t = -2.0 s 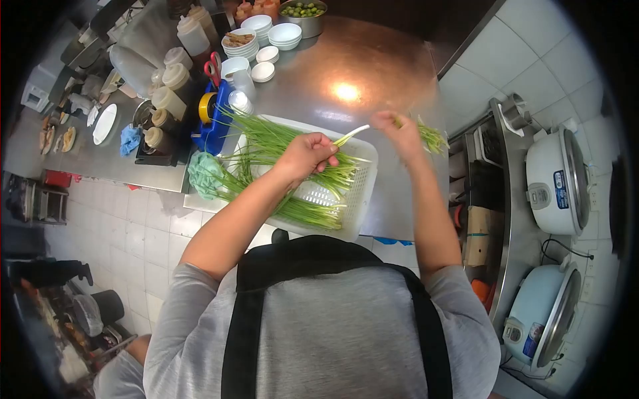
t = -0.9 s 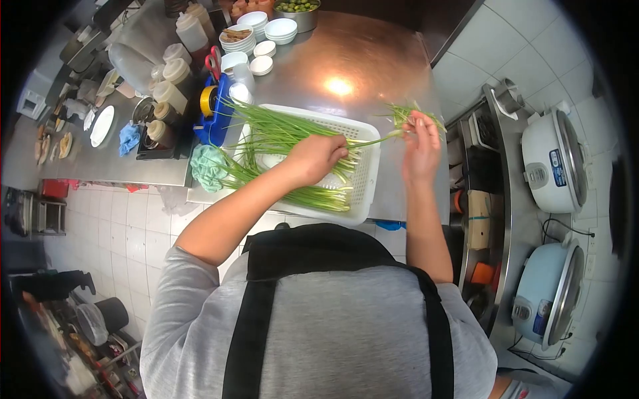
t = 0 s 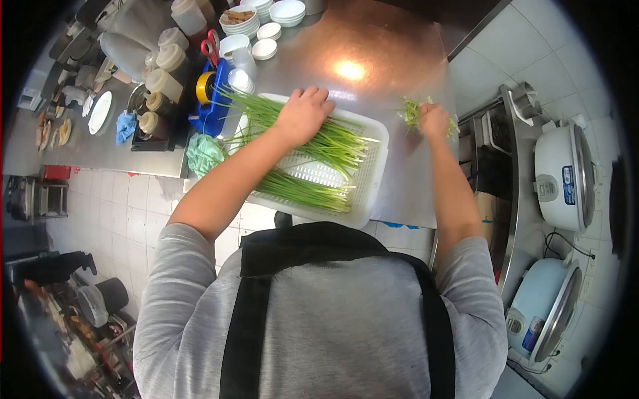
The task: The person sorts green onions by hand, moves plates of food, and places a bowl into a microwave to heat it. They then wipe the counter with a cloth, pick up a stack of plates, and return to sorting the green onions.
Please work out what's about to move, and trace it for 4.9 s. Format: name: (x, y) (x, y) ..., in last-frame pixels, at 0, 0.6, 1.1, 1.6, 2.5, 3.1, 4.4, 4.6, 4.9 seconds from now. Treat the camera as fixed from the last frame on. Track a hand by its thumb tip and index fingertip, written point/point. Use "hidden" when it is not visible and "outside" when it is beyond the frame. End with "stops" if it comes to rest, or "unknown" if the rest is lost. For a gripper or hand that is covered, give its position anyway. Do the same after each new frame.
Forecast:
green onion stalk: hidden (310, 179) (340, 152) (308, 106) hidden hidden hidden hidden hidden
green onion stalk: hidden hidden hidden hidden (336, 167) (340, 160) (332, 155) (316, 100) (306, 120)
left hand: (324, 117)/(328, 107) (320, 181)/(320, 178) (346, 159)/(346, 155) (332, 125)/(339, 116) (338, 176)/(344, 179) (340, 164)/(343, 172) (329, 157)/(331, 157) (316, 112)/(315, 105) (325, 123)/(336, 121)
right hand: (424, 108)/(424, 107) (399, 113)/(396, 109) (363, 155)/(362, 149) (346, 183)/(345, 180) (373, 162)/(377, 152) (384, 150)/(396, 139) (369, 157)/(375, 151) (379, 165)/(384, 160) (335, 188)/(331, 182)

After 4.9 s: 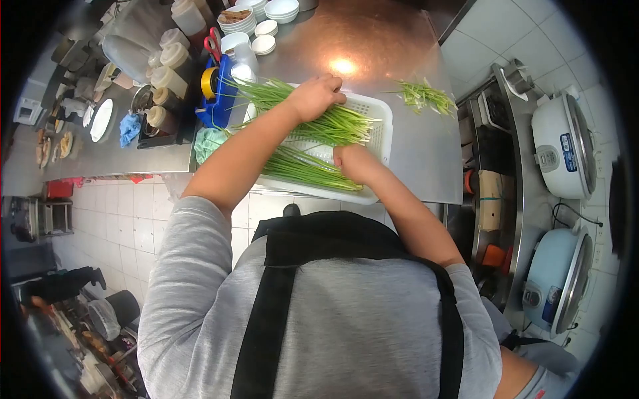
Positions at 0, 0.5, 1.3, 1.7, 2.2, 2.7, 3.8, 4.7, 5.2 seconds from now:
green onion stalk: hidden (323, 150) (347, 127) (344, 127) (339, 129) (359, 143) hidden hidden hidden
green onion with long white end: hidden hidden hidden hidden hidden hidden (330, 146) (308, 108) (237, 115)
left hand: (330, 104)/(341, 101) (327, 148)/(333, 134) (347, 131)/(347, 134) (343, 129)/(342, 135) (339, 130)/(340, 138) (369, 136)/(371, 147) (329, 148)/(332, 146) (305, 108)/(313, 102) (237, 88)/(250, 87)
right hand: (345, 166)/(341, 161) (342, 149)/(341, 140) (374, 118)/(387, 111) (370, 125)/(386, 114) (389, 125)/(390, 120) (391, 131)/(391, 121) (406, 87)/(406, 88) (359, 139)/(358, 136) (354, 123)/(352, 123)

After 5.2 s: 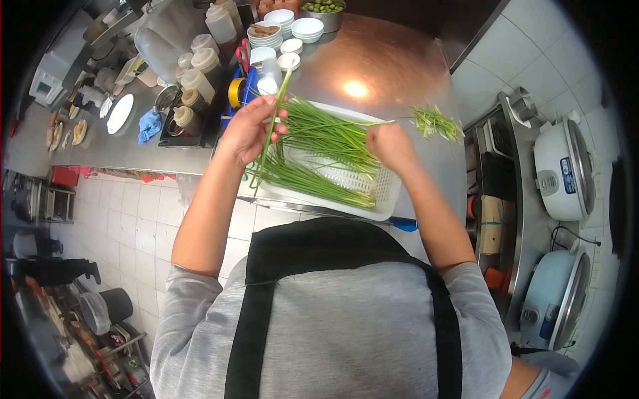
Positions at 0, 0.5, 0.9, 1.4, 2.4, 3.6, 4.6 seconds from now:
green onion with long white end: (272, 125) (299, 137) (322, 135) (334, 139) (369, 129) (341, 101) hidden
left hand: (275, 99)/(286, 100) (304, 125)/(310, 122) (326, 132)/(326, 133) (341, 133)/(341, 138) (309, 117)/(314, 112) (343, 109)/(347, 101) (343, 179)/(347, 174)
right hand: (373, 144)/(371, 144) (356, 127)/(359, 122) (353, 126)/(355, 127) (384, 127)/(389, 119) (410, 113)/(404, 112) (412, 115)/(415, 109) (361, 185)/(358, 182)

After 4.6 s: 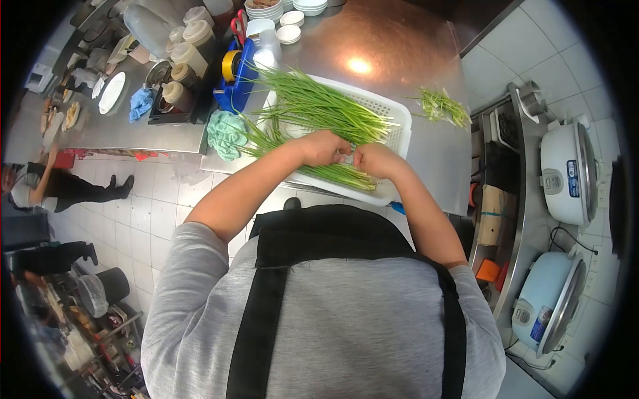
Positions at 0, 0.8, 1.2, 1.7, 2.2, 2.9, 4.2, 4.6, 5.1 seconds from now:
green onion stalk: (334, 160) (325, 91) (319, 90) hidden hidden hidden hidden hidden hidden
green onion stalk: hidden hidden hidden (336, 166) (336, 161) (352, 131) (336, 115) hidden hidden
left hand: (342, 160)/(347, 154) (352, 102)/(353, 100) (345, 95)/(353, 89) (326, 172)/(328, 163) (337, 168)/(339, 162) (365, 130)/(370, 139) (350, 127)/(355, 118) (330, 166)/(334, 159) (325, 152)/(329, 147)
right hand: (361, 166)/(358, 162) (363, 158)/(360, 151) (359, 181)/(352, 168) (364, 168)/(357, 166) (371, 160)/(367, 159) (391, 129)/(391, 123) (359, 167)/(358, 166) (364, 163)/(361, 161) (361, 162)/(357, 159)

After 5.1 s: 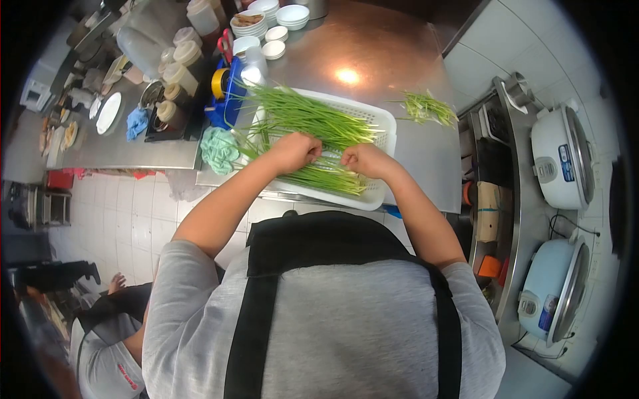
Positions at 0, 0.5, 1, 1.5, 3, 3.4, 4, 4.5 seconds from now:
green onion stalk: (324, 152) (342, 161) (380, 168) (325, 106) hidden hidden hidden hidden
green onion stalk: hidden hidden hidden hidden (341, 150) (360, 126) (347, 134) (334, 127)
green onion stalk: hidden hidden hidden hidden (343, 151) (364, 127) (350, 135) (338, 129)
left hand: (312, 160)/(316, 155) (341, 166)/(340, 161) (382, 174)/(376, 169) (353, 116)/(351, 111) (346, 153)/(347, 150) (363, 124)/(364, 128) (351, 136)/(349, 137) (339, 129)/(338, 128)
right hand: (348, 167)/(344, 165) (362, 164)/(361, 164) (412, 201)/(410, 201) (529, 320)/(527, 317) (367, 147)/(362, 136) (411, 116)/(412, 106) (418, 106)/(414, 106) (354, 120)/(353, 120)

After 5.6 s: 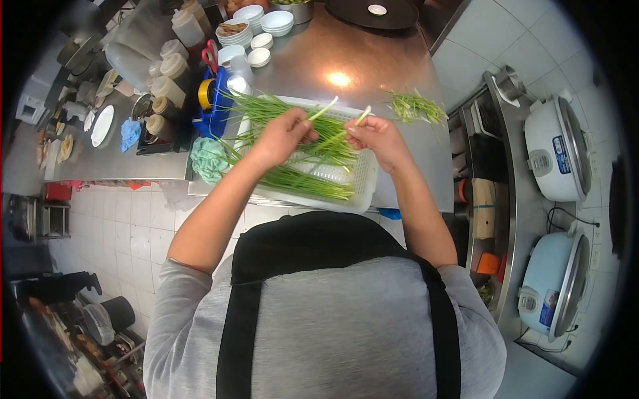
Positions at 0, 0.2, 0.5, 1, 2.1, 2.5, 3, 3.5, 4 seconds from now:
green onion stalk: (305, 121) (327, 133) (333, 135) (339, 134) (316, 120) hidden hidden hidden hidden
green onion stalk: (337, 137) (340, 134) (340, 137) (345, 135) (318, 123) hidden hidden hidden hidden
green onion stalk: hidden hidden hidden hidden hidden hidden hidden (315, 167) (314, 152)
left hand: (308, 125)/(308, 130) (332, 135)/(331, 141) (332, 137)/(328, 139) (341, 137)/(339, 141) (322, 127)/(333, 118) (314, 119)/(331, 113) (317, 118)/(333, 112) (309, 167)/(317, 162) (302, 132)/(310, 154)
right hand: (349, 128)/(348, 130) (351, 127)/(349, 123) (384, 123)/(381, 122) (356, 136)/(352, 137) (375, 180)/(375, 177) (418, 143)/(417, 141) (347, 159)/(342, 158) (338, 173)/(339, 173) (355, 155)/(350, 157)

